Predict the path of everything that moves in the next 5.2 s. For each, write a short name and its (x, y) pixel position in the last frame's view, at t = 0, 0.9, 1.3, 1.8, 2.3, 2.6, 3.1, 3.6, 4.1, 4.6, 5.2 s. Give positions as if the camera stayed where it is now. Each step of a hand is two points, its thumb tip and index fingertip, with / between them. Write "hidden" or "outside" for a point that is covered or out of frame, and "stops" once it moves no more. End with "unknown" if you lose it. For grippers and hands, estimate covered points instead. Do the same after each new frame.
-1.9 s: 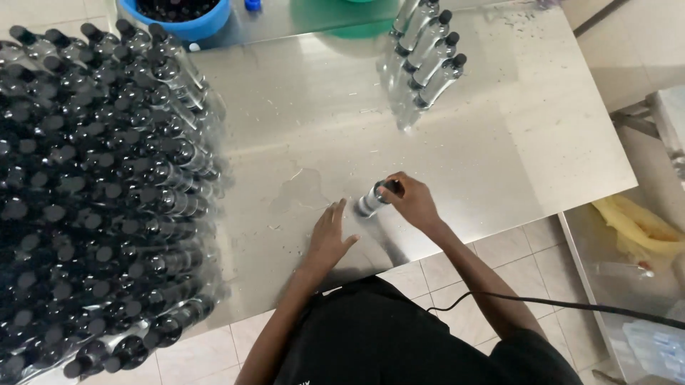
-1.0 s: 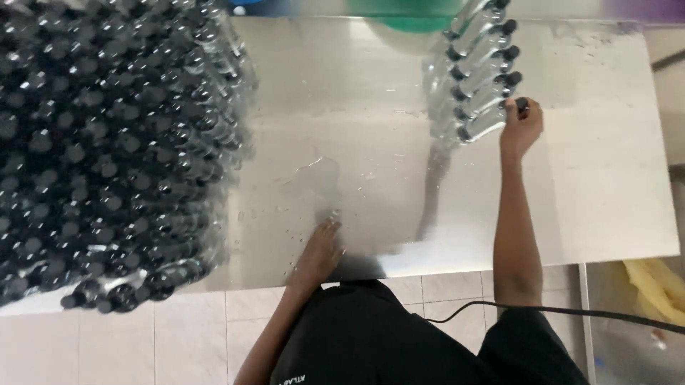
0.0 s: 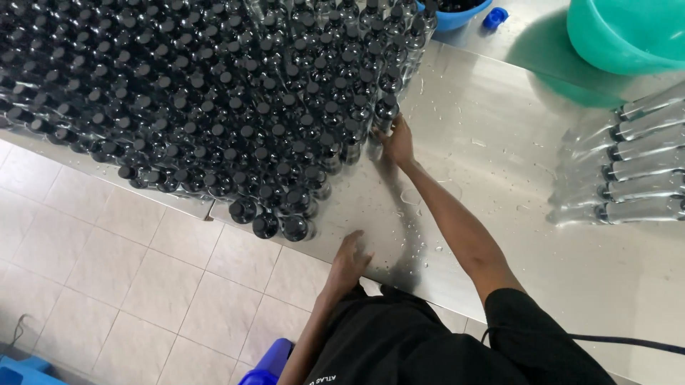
clear bottle with black cap: (383, 120) (402, 218) (397, 225) (401, 226) (410, 222) (399, 222) (398, 229) (431, 267) (459, 254) (437, 301) (449, 245)
left hand: (372, 252)/(363, 231) (413, 220)/(418, 221) (413, 229)/(415, 229) (417, 232)/(418, 230) (420, 250)/(417, 221) (415, 237)/(409, 225) (412, 247)/(408, 233) (417, 293)/(425, 268) (445, 278)/(441, 259) (400, 311)/(420, 326) (439, 244)/(447, 239)
right hand: (375, 130)/(388, 114) (454, 237)/(459, 220) (441, 239)/(440, 227) (440, 241)/(437, 233) (453, 234)/(447, 224) (441, 240)/(436, 230) (442, 241)/(439, 229) (471, 273)/(463, 254) (488, 245)/(498, 266) (474, 335)/(492, 316) (473, 250)/(480, 263)

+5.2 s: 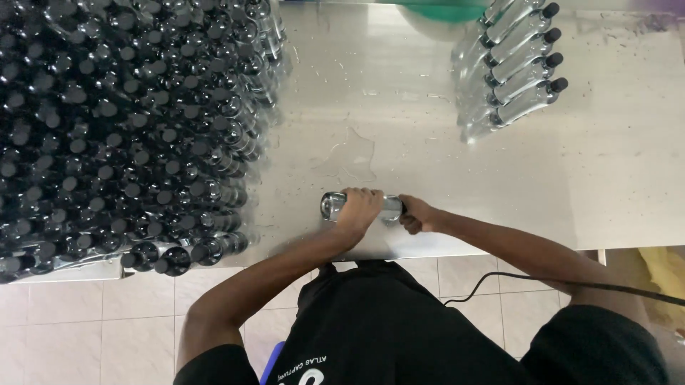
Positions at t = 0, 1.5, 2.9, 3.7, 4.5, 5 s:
clear bottle with black cap: (364, 207) (527, 126) (517, 136) stops
clear bottle with black cap: hidden hidden (278, 182) (303, 212) (300, 200) (299, 216)
left hand: (360, 209)/(366, 201) (347, 226)/(343, 205) (278, 205)/(258, 188) (305, 200)/(317, 195) (324, 216)/(312, 189) (305, 206)/(315, 203)
right hand: (396, 200)/(405, 210) (550, 112)/(563, 111) (276, 201)/(288, 180) (348, 206)/(348, 194) (344, 202)/(340, 194) (341, 211)/(336, 203)

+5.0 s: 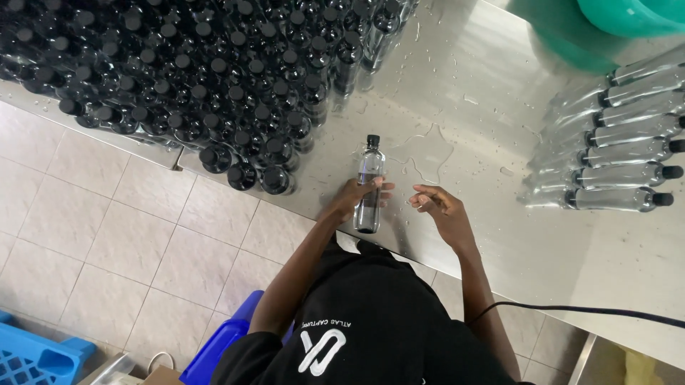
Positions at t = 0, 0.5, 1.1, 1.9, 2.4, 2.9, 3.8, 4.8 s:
clear bottle with black cap: (369, 184) (374, 200) (378, 196) (387, 217) (387, 193) (387, 245) (397, 201) (612, 226)
left hand: (383, 177)/(388, 179) (385, 217)/(389, 206) (384, 217)/(383, 190) (389, 240)/(390, 233) (397, 214)/(391, 194) (374, 258)/(400, 259) (398, 209)/(406, 191) (445, 230)/(451, 218)
right hand: (420, 196)/(415, 187) (419, 181)/(416, 158) (420, 177)/(435, 203) (427, 205)/(447, 216) (427, 167)/(437, 194) (428, 248)/(442, 230) (439, 187)/(432, 204) (630, 228)/(640, 230)

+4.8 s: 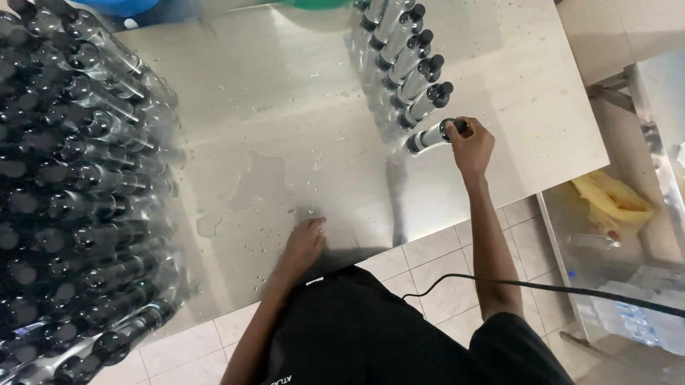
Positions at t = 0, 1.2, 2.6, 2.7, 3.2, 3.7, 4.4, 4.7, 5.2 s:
clear bottle with black cap: hidden hidden (240, 236) (245, 233) (249, 232) (229, 230) (241, 273) (233, 263) (202, 280)
left hand: (327, 234)/(326, 218) (231, 299)/(214, 283) (240, 233)/(243, 225) (245, 232)/(250, 224) (251, 231)/(257, 226) (247, 237)/(232, 223) (260, 297)/(250, 261) (245, 288)/(226, 262) (211, 307)/(192, 288)
right hand: (451, 124)/(460, 119) (182, 264)/(170, 252) (287, 224)/(286, 213) (296, 222)/(294, 214) (300, 220)/(297, 216) (291, 227)/(286, 221) (259, 253)/(231, 242) (231, 245)/(263, 228) (193, 271)/(213, 253)

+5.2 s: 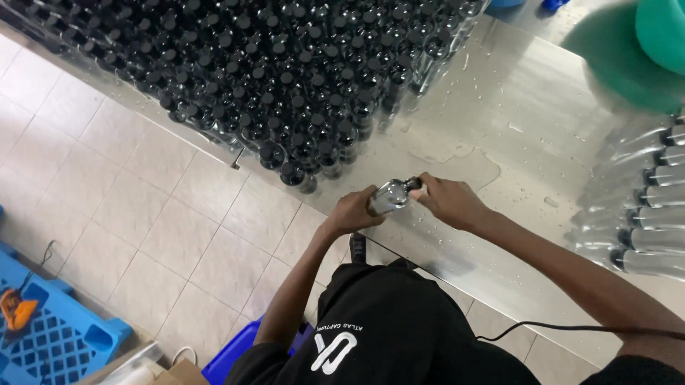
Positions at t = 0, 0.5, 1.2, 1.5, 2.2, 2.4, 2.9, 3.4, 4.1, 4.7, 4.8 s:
clear bottle with black cap: (387, 199) (396, 231) (414, 217) (423, 203) (610, 286) (650, 292) (649, 284) stops
clear bottle with black cap: hidden hidden hidden hidden hidden hidden hidden hidden (423, 73) (420, 176) (416, 175)
left hand: (382, 220)/(380, 197) (385, 259)/(385, 255) (420, 235)/(416, 222) (423, 200)/(434, 195) (506, 246)/(525, 223) (492, 240)/(509, 218) (495, 235)/(488, 211) (380, 163)/(382, 158) (362, 215)/(366, 198) (440, 176)/(437, 181) (431, 174)/(437, 177)
right hand: (413, 188)/(421, 189) (438, 250)/(435, 215) (457, 194)/(460, 215) (459, 210)/(466, 227) (627, 287)/(640, 293) (680, 297)/outside outside (515, 184)/(516, 177) (411, 79)/(430, 72) (460, 169)/(442, 168) (472, 175)/(454, 174)

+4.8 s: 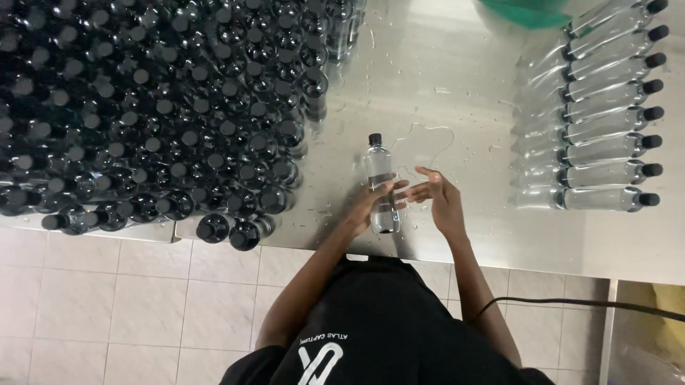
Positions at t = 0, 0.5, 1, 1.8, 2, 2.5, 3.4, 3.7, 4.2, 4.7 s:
clear bottle with black cap: (381, 184) (382, 189) (396, 187) (372, 195) (370, 199) (396, 226) (433, 249) (450, 238) (472, 237) (578, 245)
left hand: (396, 182)/(400, 176) (397, 187)/(398, 181) (414, 197)/(413, 187) (391, 196)/(383, 191) (389, 200)/(382, 195) (401, 245)/(404, 229) (422, 266)/(437, 271) (458, 258)/(453, 255) (485, 229)/(486, 227) (531, 262)/(552, 225)
right hand: (437, 171)/(416, 169) (444, 180)/(430, 183) (445, 181)/(437, 177) (443, 191)/(438, 177) (430, 198)/(425, 184) (442, 206)/(431, 185) (485, 263)/(492, 240) (513, 221)/(508, 241) (510, 245)/(509, 261) (598, 246)/(601, 251)

